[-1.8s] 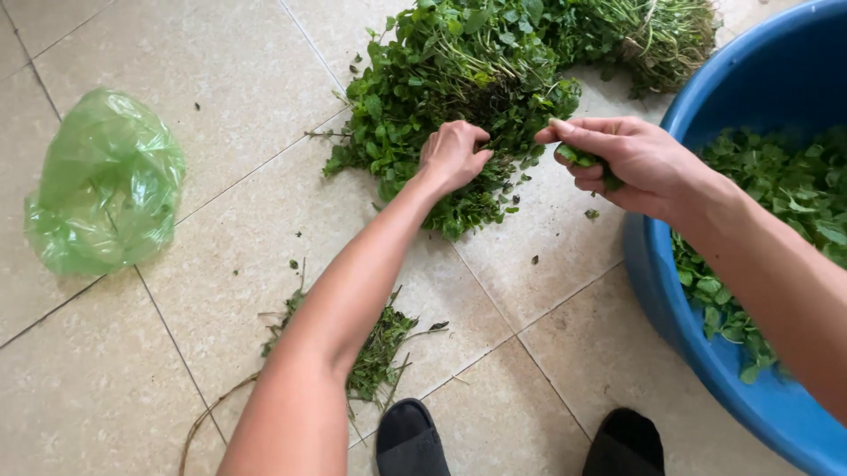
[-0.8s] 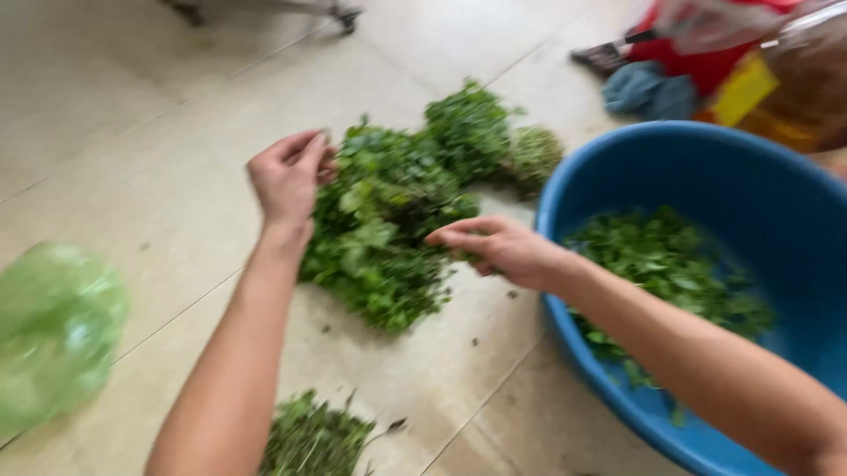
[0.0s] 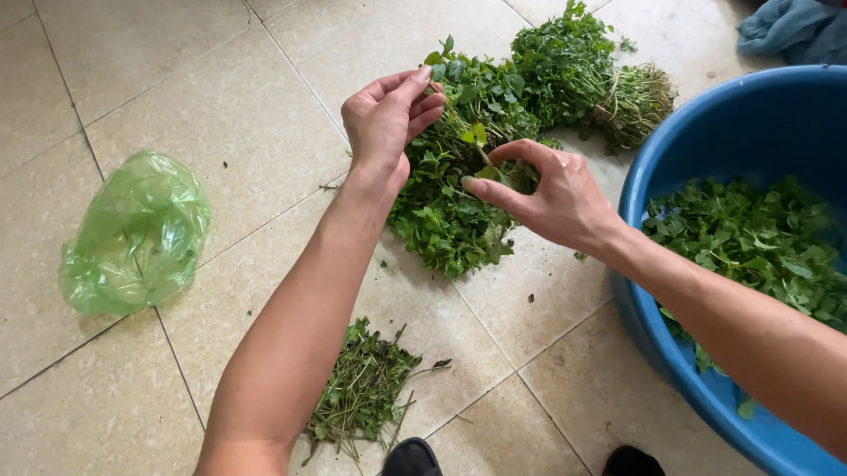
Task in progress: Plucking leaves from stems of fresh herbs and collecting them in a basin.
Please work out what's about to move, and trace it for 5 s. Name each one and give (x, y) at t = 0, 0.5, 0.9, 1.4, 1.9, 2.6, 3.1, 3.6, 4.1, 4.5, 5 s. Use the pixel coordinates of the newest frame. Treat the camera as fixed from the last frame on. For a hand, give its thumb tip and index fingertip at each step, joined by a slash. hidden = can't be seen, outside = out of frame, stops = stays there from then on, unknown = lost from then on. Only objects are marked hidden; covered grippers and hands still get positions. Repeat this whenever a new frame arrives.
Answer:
long-stemmed mint sprig: (474, 139) (494, 151) (484, 149) (470, 153) (469, 150) (444, 142) (436, 141) (430, 134) stops
left hand: (423, 71)/(425, 73) (478, 146)/(481, 149) (480, 144)/(480, 147) (470, 146)/(460, 160) (469, 146)/(463, 158) (429, 132)/(421, 145) (404, 124)/(394, 138) (418, 128)/(411, 141) (411, 128)/(408, 141) (424, 128)/(424, 145) (431, 134)/(427, 151)
right hand: (480, 180)/(491, 163) (498, 159)/(493, 180) (499, 165)/(491, 184) (493, 169)/(489, 156) (515, 145)/(507, 159) (506, 183)/(500, 170) (516, 172)/(500, 149) (530, 147)/(524, 162) (517, 151)/(511, 143) (529, 148)/(522, 158) (486, 189)/(481, 178)

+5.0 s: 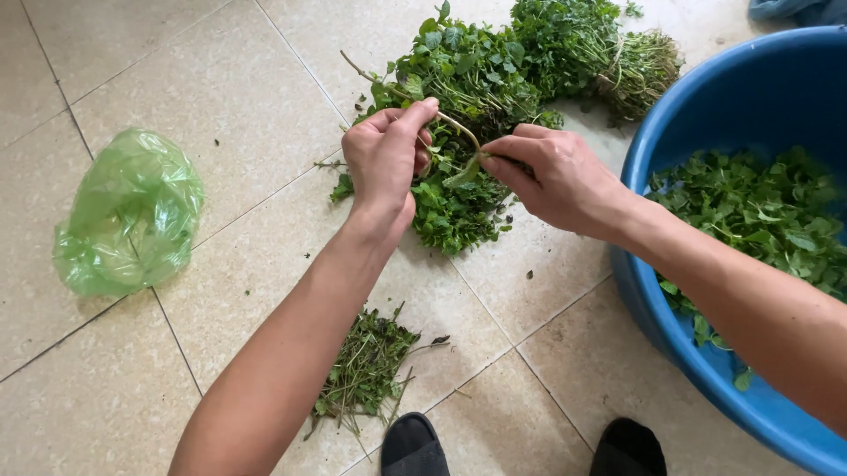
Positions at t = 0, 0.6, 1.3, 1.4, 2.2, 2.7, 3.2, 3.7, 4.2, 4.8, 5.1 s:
long-stemmed mint sprig: (426, 108) (422, 95) (447, 94) (429, 97) (394, 100) hidden hidden hidden hidden hidden hidden
handful of mint leaves: hidden (517, 175) (518, 177) (518, 178) (524, 184) (528, 189) (530, 179) (531, 169) (666, 178) (783, 186) hidden
left hand: (430, 103)/(426, 122) (471, 125)/(468, 141) (475, 133)/(470, 146) (471, 130)/(466, 145) (450, 115)/(452, 120) (360, 214)/(367, 217) (427, 173)/(441, 179) (470, 169)/(464, 162) (496, 139)/(487, 134) (345, 356)/(356, 342) (451, 182)/(468, 179)
right hand: (489, 162)/(483, 150) (505, 149)/(500, 160) (497, 163)/(493, 163) (509, 155)/(503, 165) (461, 162)/(457, 151) (503, 169)/(491, 164) (475, 190)/(467, 185) (512, 150)/(493, 140) (511, 151)/(493, 162) (744, 164)/(736, 172) (776, 149)/(758, 140)

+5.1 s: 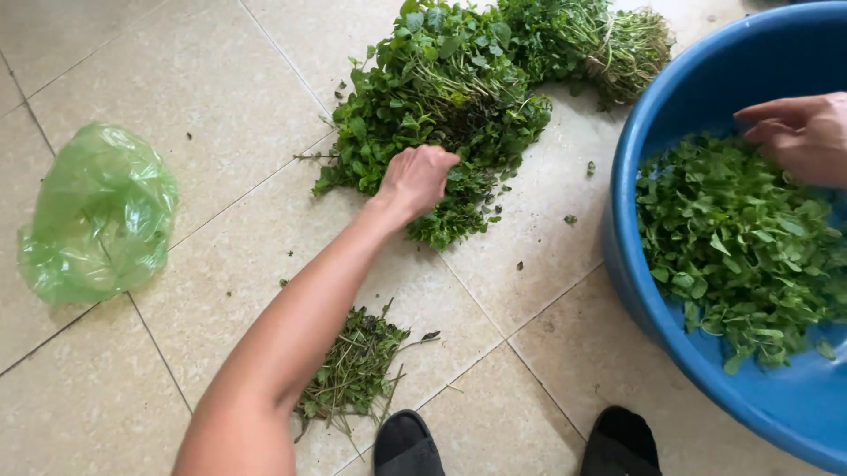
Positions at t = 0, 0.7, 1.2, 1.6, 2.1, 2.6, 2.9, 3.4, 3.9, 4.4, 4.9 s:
thin-stemmed mint sprig: hidden (448, 164) (487, 208) (474, 173) (479, 154) (476, 154) (460, 137) (445, 118) (436, 122) (406, 152) (306, 364)
small handful of mint leaves: hidden hidden hidden hidden hidden hidden (522, 146) (508, 180) (499, 190) (491, 200) (573, 156)
left hand: (431, 173)/(449, 169) (447, 136)/(449, 133) (491, 169)/(501, 170) (469, 141)/(468, 139) (479, 136)/(477, 134) (475, 131)/(466, 131) (447, 115)/(444, 115) (418, 100)/(418, 103) (437, 118)/(435, 118) (415, 155)/(415, 154) (334, 359)/(328, 355)
right hand: (757, 133)/(740, 124) (645, 135)/(634, 113) (497, 144)/(491, 155) (506, 158)/(497, 166) (496, 160)/(495, 174) (487, 164)/(489, 165) (513, 134)/(503, 143) (498, 161)/(481, 174) (503, 135)/(500, 134) (471, 174)/(468, 188) (559, 120)/(552, 139)

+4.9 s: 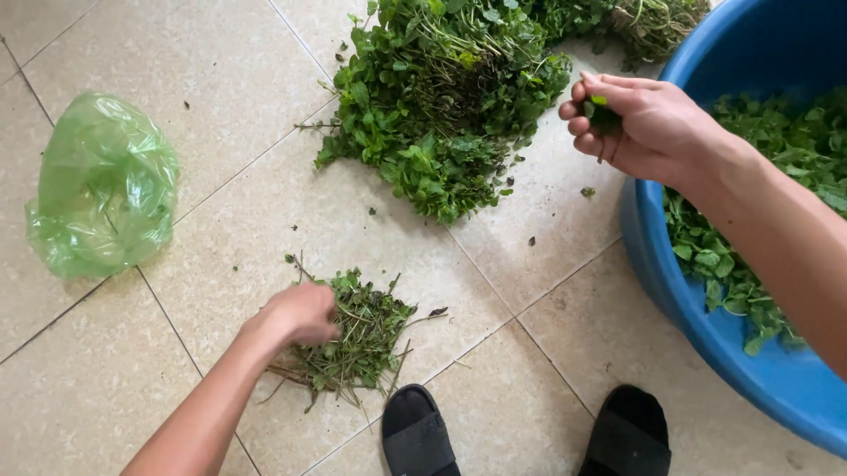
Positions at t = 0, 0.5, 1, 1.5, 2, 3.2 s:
leafy mint sprig: hidden hidden (457, 97) (449, 132) (477, 105) (492, 140)
small handful of mint leaves: (601, 114) (602, 120) (594, 134) (580, 117) (565, 99) hidden
left hand: (345, 327)/(339, 322) (454, 140)/(458, 140) (455, 76)/(453, 80) (460, 109)/(500, 75) (477, 125)/(459, 82) (481, 165)/(472, 147)
right hand: (587, 73)/(578, 95) (582, 86)/(560, 103) (565, 99)/(544, 120) (515, 89)/(493, 97) (515, 103)/(517, 94) (497, 101)/(495, 121)

